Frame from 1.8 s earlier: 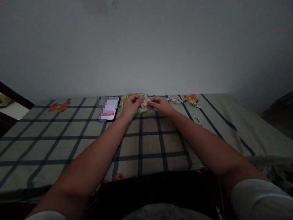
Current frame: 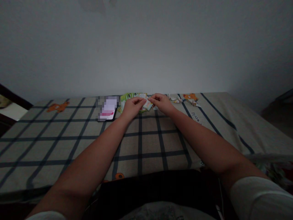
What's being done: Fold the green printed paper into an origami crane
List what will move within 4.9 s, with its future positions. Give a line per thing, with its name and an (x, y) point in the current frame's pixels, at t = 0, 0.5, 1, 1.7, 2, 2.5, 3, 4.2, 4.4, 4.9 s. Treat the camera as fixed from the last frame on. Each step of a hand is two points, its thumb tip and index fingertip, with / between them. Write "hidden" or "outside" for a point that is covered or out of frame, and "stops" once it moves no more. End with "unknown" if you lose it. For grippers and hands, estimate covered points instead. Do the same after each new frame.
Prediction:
green and white printed paper: (148, 104) (146, 104) (145, 104) (146, 100) stops
left hand: (146, 101)/(146, 102) (146, 100)/(145, 101) (142, 98)/(143, 101) (144, 99)/(143, 100) (145, 101)/(145, 101) (144, 99)/(144, 99) (145, 101)/(145, 100) (142, 96)/(144, 96) (142, 96)/(143, 95) (142, 100)/(143, 97)
right hand: (147, 99)/(150, 102) (147, 101)/(150, 105) (147, 100)/(150, 104) (147, 100)/(149, 102) (148, 100)/(151, 101) (147, 101)/(150, 101) (148, 100)/(150, 100) (146, 105)/(146, 94) (147, 104)/(146, 93) (153, 93)/(151, 102)

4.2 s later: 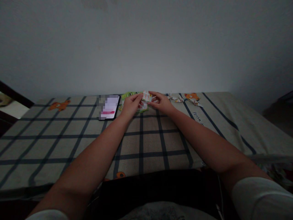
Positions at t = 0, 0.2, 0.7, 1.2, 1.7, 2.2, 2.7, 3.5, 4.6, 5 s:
left hand: (143, 95)/(145, 95) (143, 95)/(145, 94) (144, 99)/(144, 96) (147, 100)/(147, 94) (143, 97)/(142, 94) (151, 103)/(146, 94) (144, 96)/(145, 93) (140, 94)/(142, 96) (141, 90)/(144, 93) (146, 97)/(142, 94)
right hand: (147, 104)/(147, 93) (148, 103)/(147, 93) (155, 92)/(152, 102) (153, 93)/(155, 102) (151, 97)/(150, 104) (151, 96)/(149, 99) (152, 94)/(151, 97) (153, 93)/(154, 96) stops

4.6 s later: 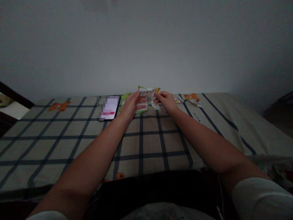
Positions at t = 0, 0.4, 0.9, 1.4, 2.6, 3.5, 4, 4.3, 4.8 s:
left hand: (141, 91)/(144, 94) (146, 98)/(142, 95) (146, 97)/(143, 95) (147, 99)/(145, 97) (146, 97)/(144, 97) (145, 97)/(144, 97) (143, 95)/(143, 95) (143, 95)/(143, 95) (148, 100)/(147, 99)
right hand: (154, 93)/(155, 98) (152, 94)/(154, 97) (152, 96)/(156, 86) (151, 96)/(152, 99) stops

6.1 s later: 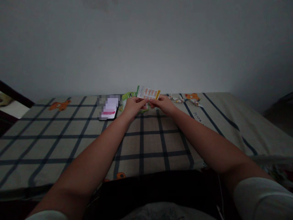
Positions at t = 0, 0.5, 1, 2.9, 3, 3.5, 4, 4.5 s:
left hand: (149, 99)/(148, 101) (149, 99)/(147, 100) (146, 96)/(144, 99) (146, 98)/(145, 95) (147, 98)/(146, 94) (150, 99)/(149, 96) (141, 93)/(143, 94) (139, 95)/(139, 92)
right hand: (149, 100)/(149, 101) (149, 99)/(150, 102) (149, 99)/(151, 103) (151, 97)/(149, 99) (151, 97)/(149, 98) (151, 98)/(149, 96) (153, 95)/(154, 95) (155, 97)/(151, 94)

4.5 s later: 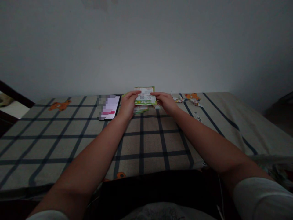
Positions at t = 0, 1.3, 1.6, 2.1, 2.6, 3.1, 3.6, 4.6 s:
left hand: (139, 95)/(139, 92) (142, 95)/(136, 88) (144, 95)/(139, 90) (147, 98)/(145, 95) (147, 97)/(145, 97) (147, 99)/(145, 100) (148, 103)/(146, 105) (149, 98)/(148, 99)
right hand: (155, 97)/(151, 94) (152, 96)/(151, 96) (153, 94)/(155, 88) (152, 95)/(153, 97) (151, 97)/(151, 98) (150, 98)/(151, 99) (150, 99)/(152, 100) (150, 98)/(152, 101)

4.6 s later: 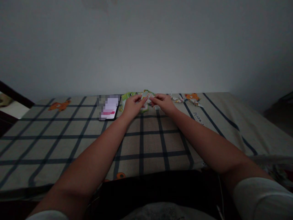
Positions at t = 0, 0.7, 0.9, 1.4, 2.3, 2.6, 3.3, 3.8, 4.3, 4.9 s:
green and white printed paper: (148, 97) (148, 100) (148, 101) (148, 104) (149, 104) (150, 99) (150, 96) (148, 97) (148, 102) (147, 103)
left hand: (149, 98)/(148, 100) (149, 100)/(148, 96) (149, 100)/(149, 97) (149, 99)/(149, 97) (151, 101)/(149, 96) (151, 102)/(148, 103) (148, 99)/(147, 96) (145, 96)/(145, 94) (148, 99)/(149, 98) (148, 99)/(150, 99)
right hand: (150, 98)/(152, 102) (149, 100)/(151, 101) (149, 100)/(150, 100) (149, 99)/(150, 100) (150, 99)/(151, 99) (153, 95)/(154, 96) (152, 95)/(154, 96) (148, 102)/(150, 101) stops

